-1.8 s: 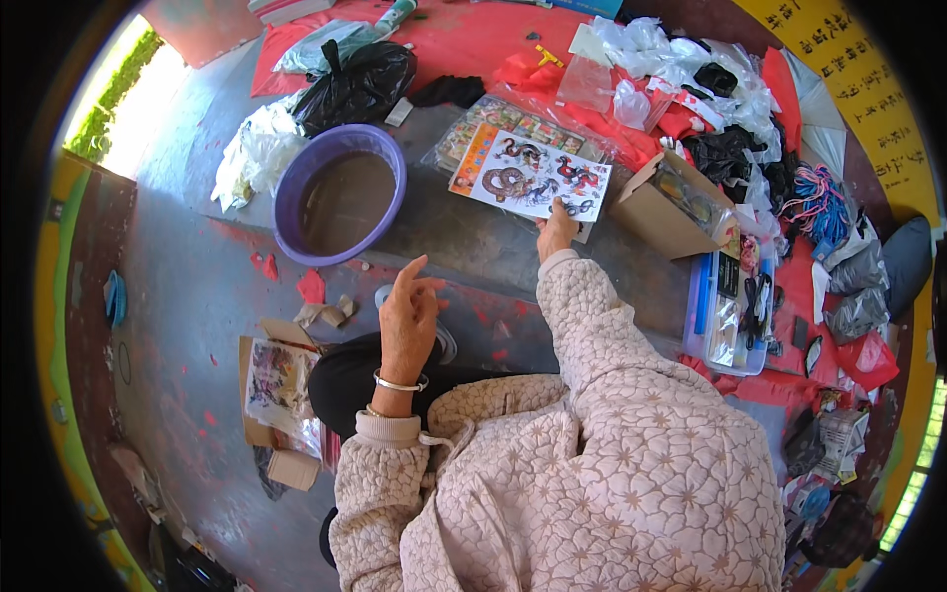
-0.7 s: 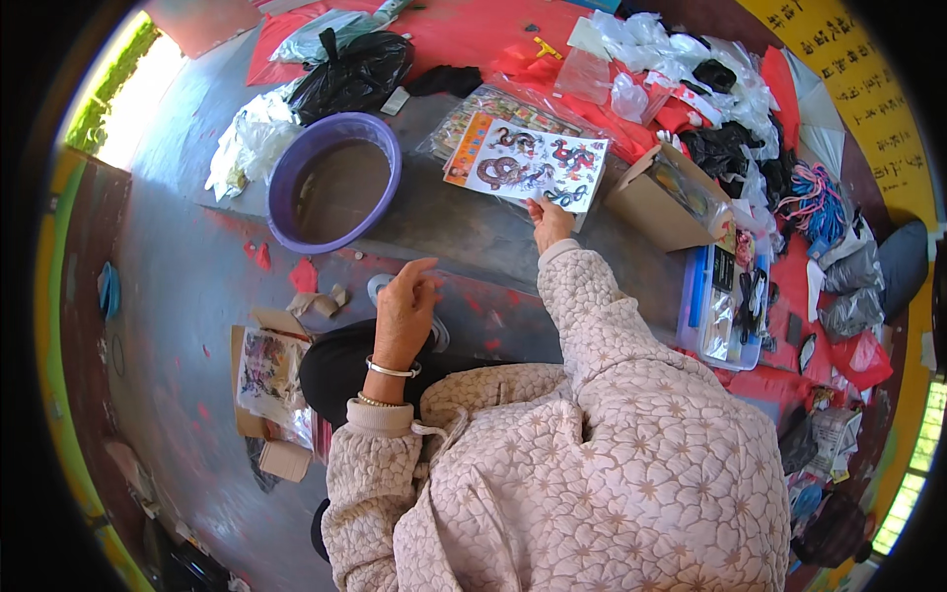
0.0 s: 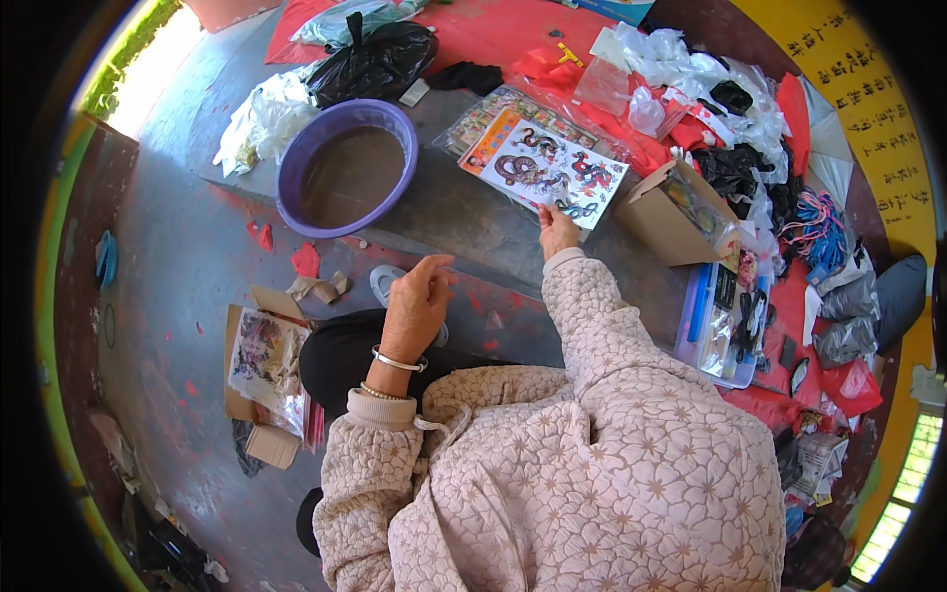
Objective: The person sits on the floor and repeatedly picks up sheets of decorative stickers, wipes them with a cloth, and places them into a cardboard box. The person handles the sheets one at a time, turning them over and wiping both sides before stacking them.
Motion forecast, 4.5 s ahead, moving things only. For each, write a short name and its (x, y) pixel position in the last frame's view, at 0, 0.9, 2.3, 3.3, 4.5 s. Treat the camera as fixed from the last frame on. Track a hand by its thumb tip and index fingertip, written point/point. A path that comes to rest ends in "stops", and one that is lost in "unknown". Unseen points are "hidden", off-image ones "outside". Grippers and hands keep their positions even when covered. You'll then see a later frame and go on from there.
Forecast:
dragon sticker sheet with orange header: (543, 169) (545, 167) (448, 235) stops
phoenix sticker sheet with pink header: hidden hidden (286, 421) (286, 421) (200, 402)
crumpled off-white cloth: (290, 355) (290, 355) (290, 355) (278, 311) (272, 284)
left hand: (438, 279)/(447, 261) (450, 278)/(456, 261) (225, 385)/(258, 376) (215, 488)/(207, 478) (338, 428)/(326, 418)
right hand: (553, 205)/(555, 205) (552, 204)/(556, 201) (422, 142)/(415, 153) (248, 318)/(253, 316) (234, 314)/(237, 308)

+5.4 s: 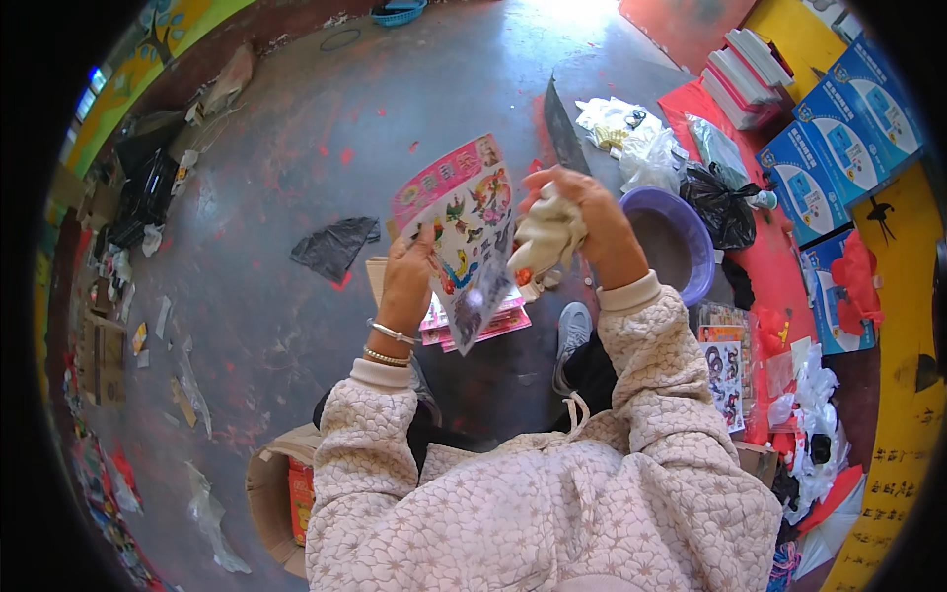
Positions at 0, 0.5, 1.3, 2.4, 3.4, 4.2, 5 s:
phoenix sticker sheet with pink header: (462, 237) (478, 269) (475, 242) (460, 262) (453, 278) (442, 267) (458, 249)
crumpled off-white cloth: (546, 237) (491, 204) (422, 237) (559, 242) (519, 235) (480, 221) (526, 233)
left hand: (432, 230)/(440, 212) (441, 248)/(445, 233) (395, 232)/(427, 220) (353, 278)/(408, 238) (381, 249)/(413, 227) (368, 241)/(401, 220) (339, 243)/(397, 209)
right hand: (557, 170)/(533, 181) (474, 194)/(467, 179) (418, 274)/(410, 267) (526, 220)/(527, 225) (510, 221)/(501, 222) (479, 209)/(480, 204) (503, 211)/(489, 210)

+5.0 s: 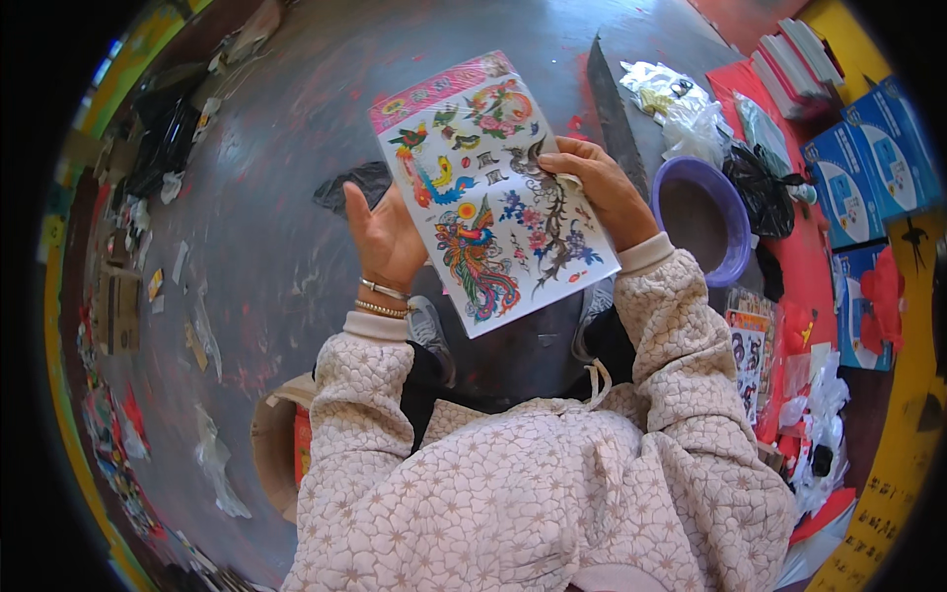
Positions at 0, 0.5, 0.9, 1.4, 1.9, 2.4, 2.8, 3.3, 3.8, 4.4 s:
phoenix sticker sheet with pink header: (491, 192) (476, 178) (464, 199) (434, 177) (418, 165) (397, 159) (372, 141) (405, 136) (390, 149) (436, 161)
crumpled off-white cloth: (570, 181) (600, 136) (478, 219) (505, 177) (555, 188) (523, 189) (525, 245) (529, 207) (587, 162) (584, 170)
left hand: (359, 178)/(426, 146) (432, 184)/(454, 171) (419, 173)/(464, 167) (389, 172)/(425, 157) (341, 172)/(372, 149) (337, 178)/(372, 153) (322, 171)/(352, 135) (335, 173)/(365, 136) (341, 176)/(366, 148) (368, 182)/(391, 156)
right hand: (543, 158)/(527, 156) (608, 98)/(598, 99) (458, 219)/(468, 205) (477, 191)/(482, 175) (563, 154)/(559, 156) (511, 184)/(515, 180) (531, 177)/(501, 196) (529, 159)/(514, 158) (627, 116)/(596, 118) (604, 112)/(556, 124)

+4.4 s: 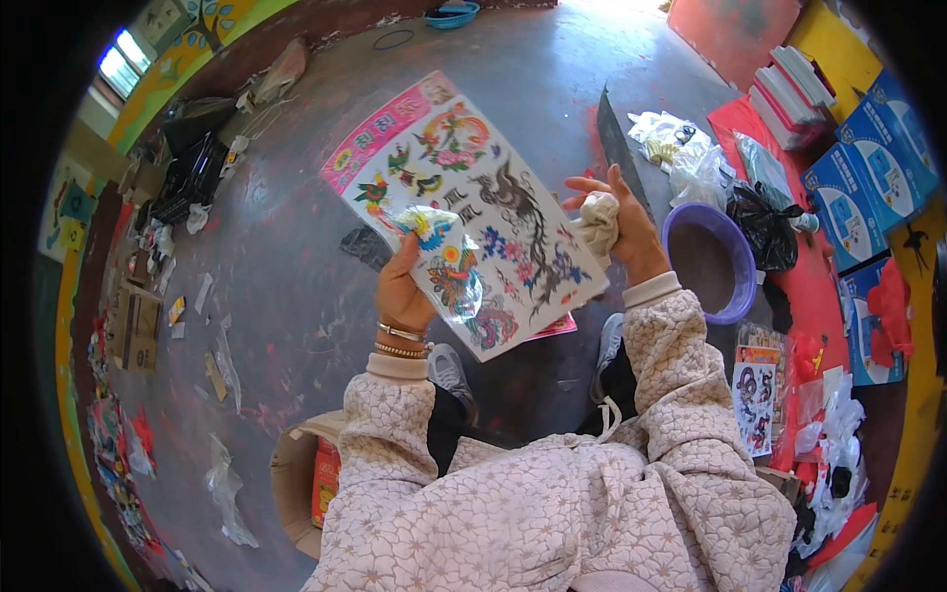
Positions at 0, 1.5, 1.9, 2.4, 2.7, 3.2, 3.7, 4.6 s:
phoenix sticker sheet with pink header: (466, 219) (488, 310) (476, 331) (492, 333) (511, 338) (433, 254) (459, 223) (578, 259)
crumpled off-white cloth: (596, 225) (529, 304) (642, 273) (552, 295) (472, 294) (544, 245) (521, 270) (557, 275)
left hand: (406, 236)/(426, 213) (462, 335)/(463, 327) (449, 359)/(454, 354) (465, 365)/(466, 359) (477, 363)/(476, 348) (379, 326)/(376, 310) (406, 297)/(398, 277) (473, 286)/(485, 270)
right hand: (611, 171)/(570, 184) (511, 341)/(497, 334) (596, 275)/(598, 267) (546, 301)/(546, 297) (474, 303)/(469, 298) (544, 243)/(545, 241) (511, 270)/(518, 254) (704, 270)/(697, 253)

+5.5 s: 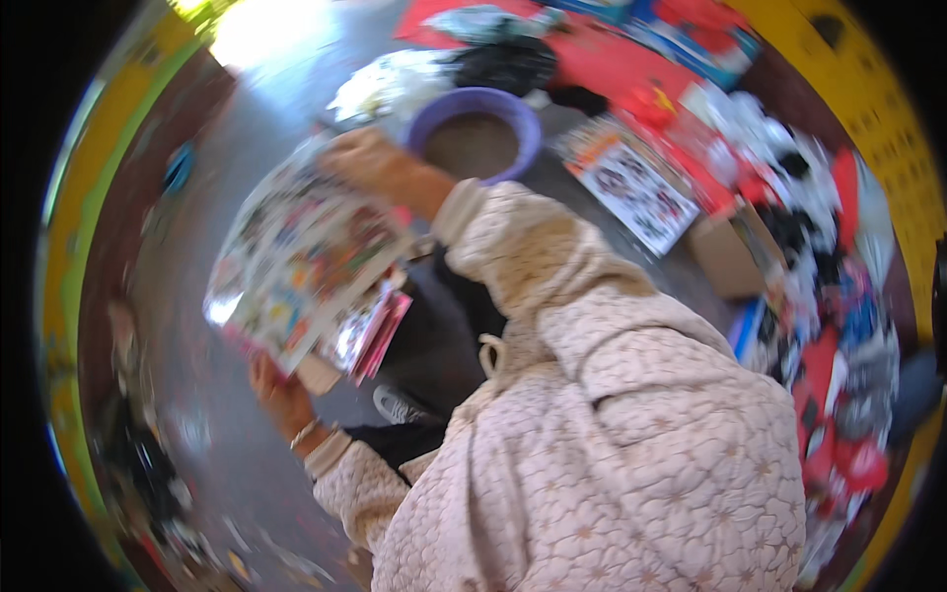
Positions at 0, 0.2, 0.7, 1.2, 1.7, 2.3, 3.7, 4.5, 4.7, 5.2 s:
phoenix sticker sheet with pink header: (303, 259) (329, 257) (572, 136) (637, 189) (627, 190) (629, 195) (630, 194) (626, 195) (625, 197) (620, 191)
left hand: (264, 358)/(259, 345) (258, 354)/(251, 341) (284, 269)/(287, 247) (285, 342)/(290, 325) (294, 343)/(299, 328) (304, 341)/(307, 328) (308, 343)/(311, 332) (308, 349)/(311, 340) stops
right hand: (318, 172)/(325, 173) (338, 187)/(336, 181) (607, 154)/(601, 154) (671, 216)/(671, 212) (665, 212)/(664, 209) (666, 215)/(667, 213) (674, 220)/(683, 222) (665, 216)/(681, 201) (669, 215)/(678, 205) (622, 203)/(651, 166)

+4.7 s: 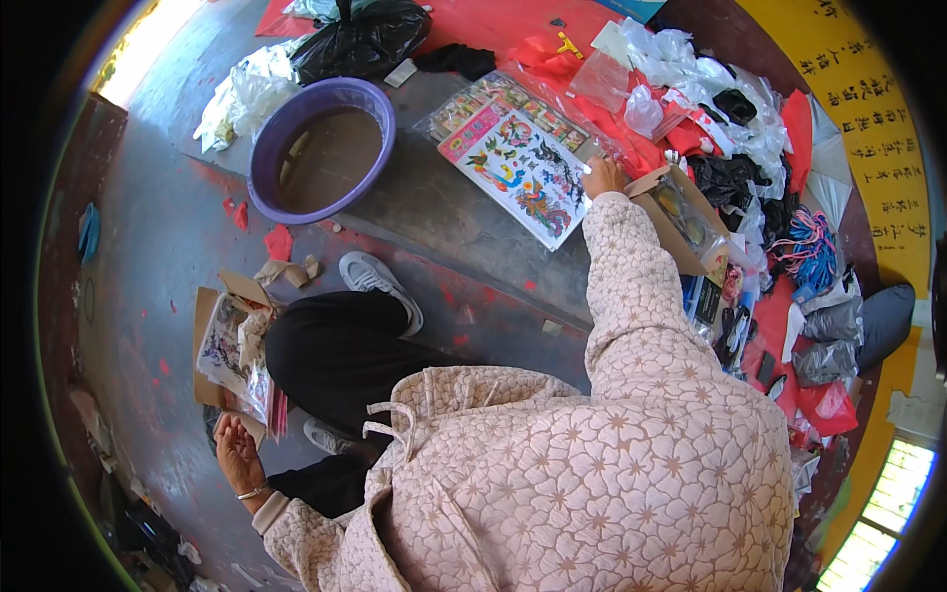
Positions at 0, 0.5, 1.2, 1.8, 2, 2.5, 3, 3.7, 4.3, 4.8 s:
left hand: (224, 428)/(225, 416) (226, 429)/(229, 417) (226, 428)/(229, 417) (229, 428)/(231, 417) (223, 434)/(230, 420) (246, 437)/(235, 425) (295, 430)/(329, 448) (343, 417)/(358, 415) (345, 441)/(344, 425) (335, 470)/(310, 463)
right hand: (580, 178)/(590, 164) (517, 175)/(551, 125) (480, 181)/(516, 123) (482, 181)/(507, 139) (486, 179)/(512, 131) (475, 247)/(478, 245) (454, 287)/(456, 279) (470, 294)/(470, 290) (453, 306)/(454, 297) (419, 292)/(424, 288)

